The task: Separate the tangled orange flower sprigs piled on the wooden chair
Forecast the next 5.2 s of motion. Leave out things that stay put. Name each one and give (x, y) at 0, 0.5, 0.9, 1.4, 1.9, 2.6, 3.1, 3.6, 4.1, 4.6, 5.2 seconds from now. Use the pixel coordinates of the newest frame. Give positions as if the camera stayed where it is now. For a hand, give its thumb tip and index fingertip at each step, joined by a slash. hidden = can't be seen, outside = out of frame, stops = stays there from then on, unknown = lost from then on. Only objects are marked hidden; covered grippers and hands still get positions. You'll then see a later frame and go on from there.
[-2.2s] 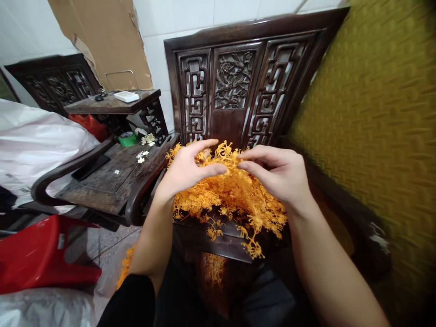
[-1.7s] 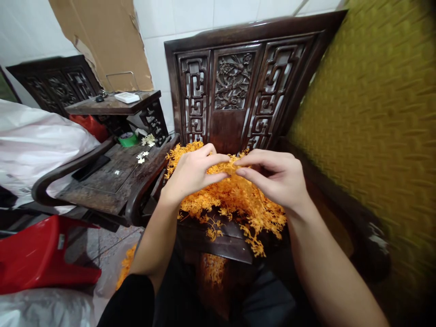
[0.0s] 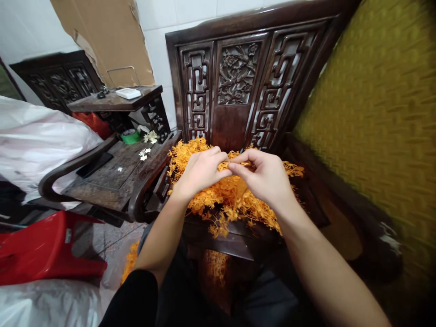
orange flower sprig: (228, 166) (226, 164) (232, 165) (247, 167) (250, 153) (244, 159) (239, 171) (238, 157) (239, 176) (242, 172) (247, 177)
handful of orange florets: hidden hidden hidden hidden (198, 145) (204, 153) hidden hidden hidden hidden hidden
left hand: (231, 166)/(223, 165) (221, 163)/(220, 160) (227, 157)/(223, 160) (222, 143)/(225, 143) (216, 131)/(216, 131) (211, 128)/(218, 140) (243, 169)/(251, 146) (237, 156)/(236, 155) (245, 174)/(240, 172) (243, 169)/(233, 164) (248, 173)/(237, 182)
right hand: (231, 165)/(229, 166) (230, 165)/(225, 165) (240, 171)/(235, 169) (249, 155)/(247, 158) (246, 156)/(248, 136) (241, 153)/(244, 140) (234, 154)/(239, 152) (237, 152)/(237, 150) (236, 154)/(236, 159) (240, 151)/(238, 156) (246, 145)/(249, 149)

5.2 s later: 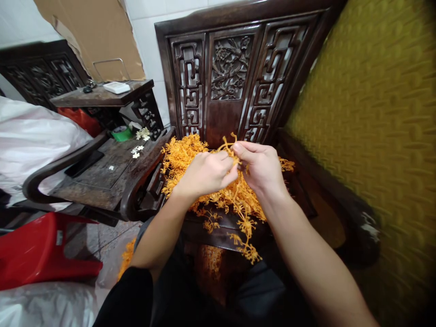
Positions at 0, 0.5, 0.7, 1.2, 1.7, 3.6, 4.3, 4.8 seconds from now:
orange flower sprig: (238, 173) (248, 168) (246, 164) (239, 152) (240, 168) hidden hidden (293, 107)
left hand: (239, 169)/(229, 178) (229, 153)/(241, 138) (233, 152)/(240, 141) (244, 161)/(240, 160) (229, 158)/(230, 166) (11, 282)/(54, 299) (86, 268)/(99, 258) (263, 119)/(251, 116)
right hand: (237, 141)/(241, 145) (247, 132)/(243, 139) (253, 127)/(242, 139) (251, 137)/(234, 132) (234, 146)/(240, 140) unknown

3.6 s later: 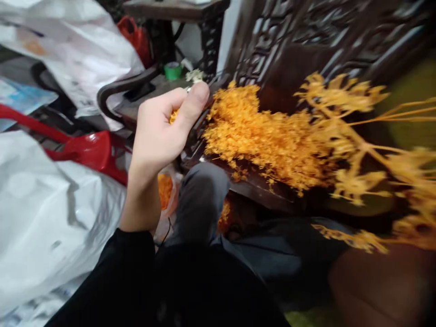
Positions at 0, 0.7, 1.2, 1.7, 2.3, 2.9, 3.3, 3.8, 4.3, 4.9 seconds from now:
orange flower sprig: hidden hidden outside (387, 51) (316, 85) (317, 75) (320, 76) (315, 84) (314, 89) (299, 99)
left hand: (202, 86)/(186, 132) (160, 155)/(163, 156) outside (360, 54)/(351, 68) (299, 67)/(289, 77) (322, 73)/(313, 78) (306, 97)/(300, 99) (294, 132)/(298, 103) (310, 99)/(321, 85) (290, 106)/(294, 102)

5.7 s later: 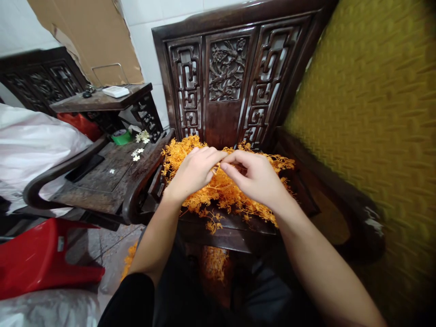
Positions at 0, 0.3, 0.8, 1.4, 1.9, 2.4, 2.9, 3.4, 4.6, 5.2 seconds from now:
orange flower sprig: (219, 167) (217, 168) (216, 170) (251, 200) (243, 165) (238, 159) (239, 162) (249, 162) (235, 154) (251, 160)
left hand: (213, 164)/(223, 161) (216, 162)/(215, 166) (223, 165)/(214, 170) (201, 139)/(199, 152) (196, 125)/(193, 156) (239, 155)/(235, 163) (238, 162)/(229, 175) (235, 164)/(246, 164) (241, 159)/(232, 161) (243, 170)/(227, 155)
right hand: (224, 165)/(222, 170) (217, 168)/(222, 174) (216, 170)/(215, 175) (240, 164)/(248, 172) (246, 147)/(235, 141) (236, 149)/(237, 141) (233, 153)/(239, 146) (253, 141)/(258, 137) (239, 151)/(241, 142) (245, 148)/(245, 144)

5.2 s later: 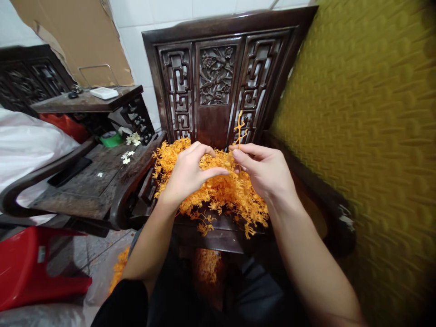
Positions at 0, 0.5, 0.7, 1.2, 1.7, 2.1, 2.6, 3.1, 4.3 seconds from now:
orange flower sprig: (236, 163) (227, 161) (226, 161) (229, 160) (266, 178) (264, 180) (253, 180) (253, 153) (226, 143)
handful of orange florets: hidden hidden hidden hidden (221, 172) (209, 165) (217, 170) hidden (209, 163)
left hand: (230, 173)/(215, 158) (232, 174)/(223, 152) (231, 175)/(223, 152) (230, 168)/(222, 179) (222, 165)/(228, 172) (217, 152)/(218, 155) (230, 148)/(229, 160) (246, 183)/(230, 191) (236, 168)/(227, 154)
right hand: (230, 152)/(231, 148) (223, 157)/(226, 152) (223, 157)/(224, 152) (224, 156)/(230, 158) (277, 129)/(276, 137) (276, 127)/(272, 134) (268, 126)/(258, 139) (253, 134)/(248, 137) (224, 157)/(228, 150)

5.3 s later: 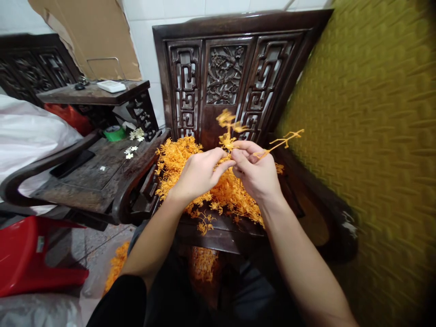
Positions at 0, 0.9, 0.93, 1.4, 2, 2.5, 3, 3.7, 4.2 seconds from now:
orange flower sprig: (230, 147) (242, 151) (244, 149) (255, 143) (278, 144) (243, 148) (242, 164) (228, 144) (242, 142)
left hand: (232, 162)/(224, 165) (236, 166)/(232, 168) (236, 167)/(232, 167) (240, 161)/(232, 176) (246, 158)/(244, 174) (215, 144)/(223, 138) (242, 158)/(244, 157) (228, 145)/(218, 152) (226, 155)/(222, 149)
right hand: (231, 150)/(233, 149) (234, 151)/(236, 167) (233, 152)/(236, 166) (235, 143)/(240, 156) (259, 140)/(266, 153) (238, 162)/(233, 161) (238, 160)/(238, 164) (233, 153)/(234, 151) (241, 145)/(241, 150)

